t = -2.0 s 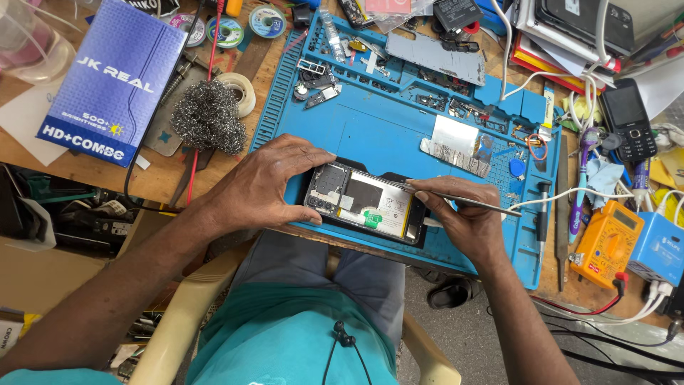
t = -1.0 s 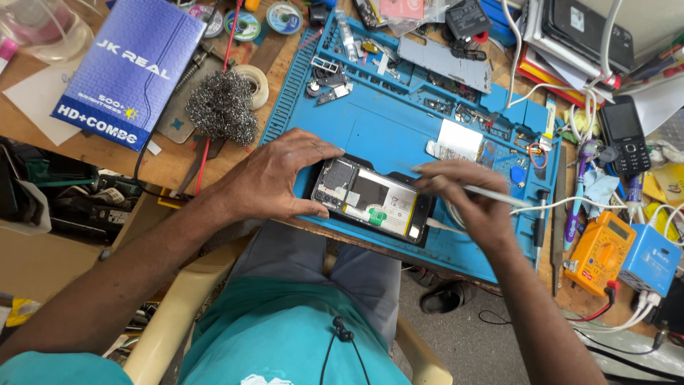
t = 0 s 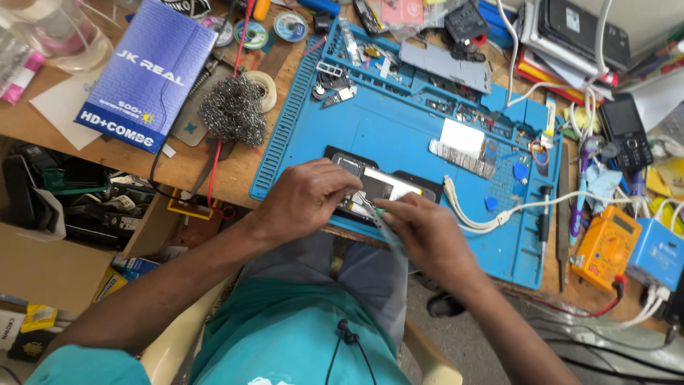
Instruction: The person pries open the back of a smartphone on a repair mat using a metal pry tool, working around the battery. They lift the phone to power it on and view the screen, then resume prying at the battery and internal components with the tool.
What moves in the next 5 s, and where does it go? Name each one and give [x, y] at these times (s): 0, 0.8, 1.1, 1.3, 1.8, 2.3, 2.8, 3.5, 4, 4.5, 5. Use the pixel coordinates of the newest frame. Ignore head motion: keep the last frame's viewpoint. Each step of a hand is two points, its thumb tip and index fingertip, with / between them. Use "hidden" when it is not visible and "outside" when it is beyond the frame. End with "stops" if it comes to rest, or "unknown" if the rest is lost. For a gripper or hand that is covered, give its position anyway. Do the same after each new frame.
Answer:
smartphone with open back: [383, 195] [373, 198] [370, 192] [370, 193] [370, 192] [367, 191] [367, 192] [364, 192] stops
metal pry tool: [385, 230] [440, 191] hidden hidden hidden hidden hidden [448, 193] [446, 194] [440, 195] [343, 153]
left hand: [352, 191]/[359, 185] [343, 218]/[346, 153] [337, 214]/[341, 148] [334, 213]/[342, 147] [334, 210]/[343, 148] [332, 210]/[342, 147] [330, 210]/[340, 146] [327, 210]/[338, 147] [327, 213]/[336, 148] [327, 216]/[330, 127] [325, 218]/[322, 127]
right hand: [397, 217]/[382, 196] [427, 193]/[417, 174] [408, 184]/[404, 174] [405, 186]/[399, 173] [402, 186]/[394, 170] [398, 184]/[387, 169] [392, 182]/[379, 165] [378, 178]/[365, 163] [372, 176]/[361, 163] [367, 178]/[355, 161] [353, 159]/[348, 150]

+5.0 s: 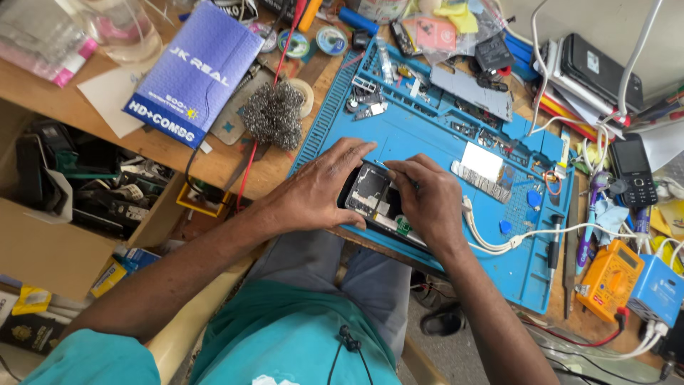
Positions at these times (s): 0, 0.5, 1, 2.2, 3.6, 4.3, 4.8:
metal pry tool: [385, 167] [417, 190] [420, 198] hidden [443, 214] [410, 189] [417, 193]
left hand: [364, 227]/[373, 141] [398, 186]/[387, 176] [361, 181]/[372, 144] [360, 223]/[379, 159] [387, 179]/[389, 171] [356, 224]/[373, 152] [354, 222]/[371, 143]
right hand: [393, 173]/[389, 164] [415, 195]/[408, 183] [428, 205]/[423, 194] [413, 193]/[409, 183] [429, 208]/[432, 201] [415, 194]/[414, 187] [397, 187]/[394, 175]

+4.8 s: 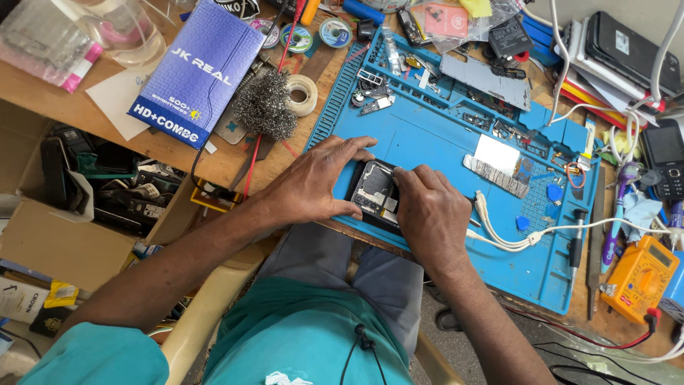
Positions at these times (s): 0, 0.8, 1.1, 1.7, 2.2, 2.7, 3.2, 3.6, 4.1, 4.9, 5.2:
smartphone with open back: [401, 203] [404, 207] [406, 208] [411, 209] [414, 210] [418, 209] [419, 205] [418, 204] [416, 205] [420, 210] [420, 210]
metal pry tool: [420, 186] [435, 195] [431, 206] [436, 241] [461, 253] [486, 265] [493, 263] [488, 263] [471, 260] [478, 258] [497, 265]
left hand: [357, 221]/[373, 140] [375, 169]/[371, 164] [380, 163]/[381, 158] [354, 218]/[376, 157] [359, 250]/[358, 243] [371, 221]/[389, 159] [373, 220]/[391, 159] [373, 219]/[391, 159] [372, 219]/[390, 160] [388, 240]/[413, 209] [414, 243]/[431, 233]
right hand: [403, 185]/[399, 173] [425, 199]/[429, 191] [425, 209]/[428, 201] [429, 244]/[430, 233] [423, 271]/[419, 257] [455, 258]/[448, 244] [461, 258]/[452, 243] [452, 257]/[441, 238] [445, 254]/[436, 239] [454, 250]/[453, 238] [505, 273]/[509, 254]

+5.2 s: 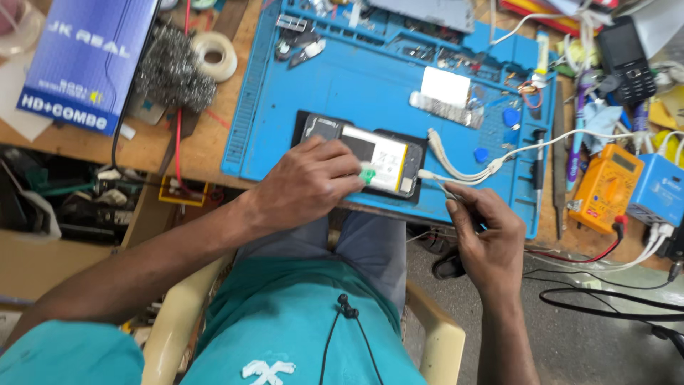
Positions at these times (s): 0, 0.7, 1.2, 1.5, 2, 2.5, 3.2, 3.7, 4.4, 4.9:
smartphone with open back: [360, 156] [382, 116] [472, 1] outside outside outside outside outside outside outside
metal pry tool: [460, 202] [532, 183] [539, 195] [542, 201] stops
left hand: [349, 191]/[364, 176] [341, 106]/[327, 79] outside outside outside outside outside outside outside outside
right hand: [449, 205]/[450, 184] [533, 195]/[546, 177] [509, 71]/[526, 42] [514, 14]/outside outside [474, 13]/outside [419, 72]/[453, 3] outside [421, 76]/[452, 16] [437, 31]/outside

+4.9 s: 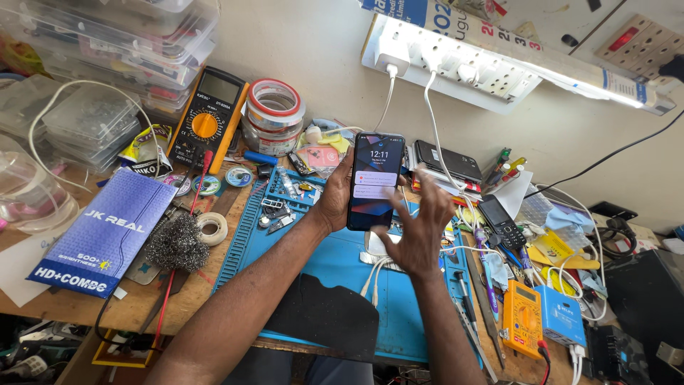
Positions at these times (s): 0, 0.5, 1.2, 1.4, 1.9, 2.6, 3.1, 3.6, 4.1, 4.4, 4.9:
right hand: [370, 231]/[385, 192] [355, 238]/[375, 197] [365, 233]/[380, 207] [383, 234]/[402, 198] [413, 229]/[432, 192] [410, 232]/[428, 193] [403, 231]/[422, 192] [404, 231]/[424, 191] unknown

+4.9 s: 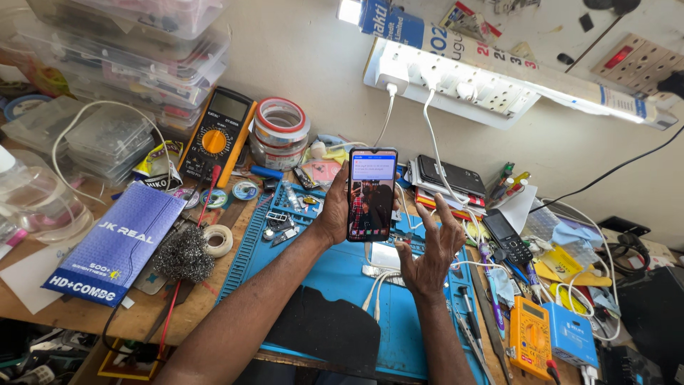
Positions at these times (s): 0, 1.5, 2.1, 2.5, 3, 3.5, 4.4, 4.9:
right hand: [396, 242]/[419, 204] [397, 243]/[420, 205] [362, 246]/[386, 206] [364, 245]/[389, 206] [357, 249]/[378, 209] [355, 251]/[380, 210] [359, 248]/[384, 208] [352, 251]/[378, 209]

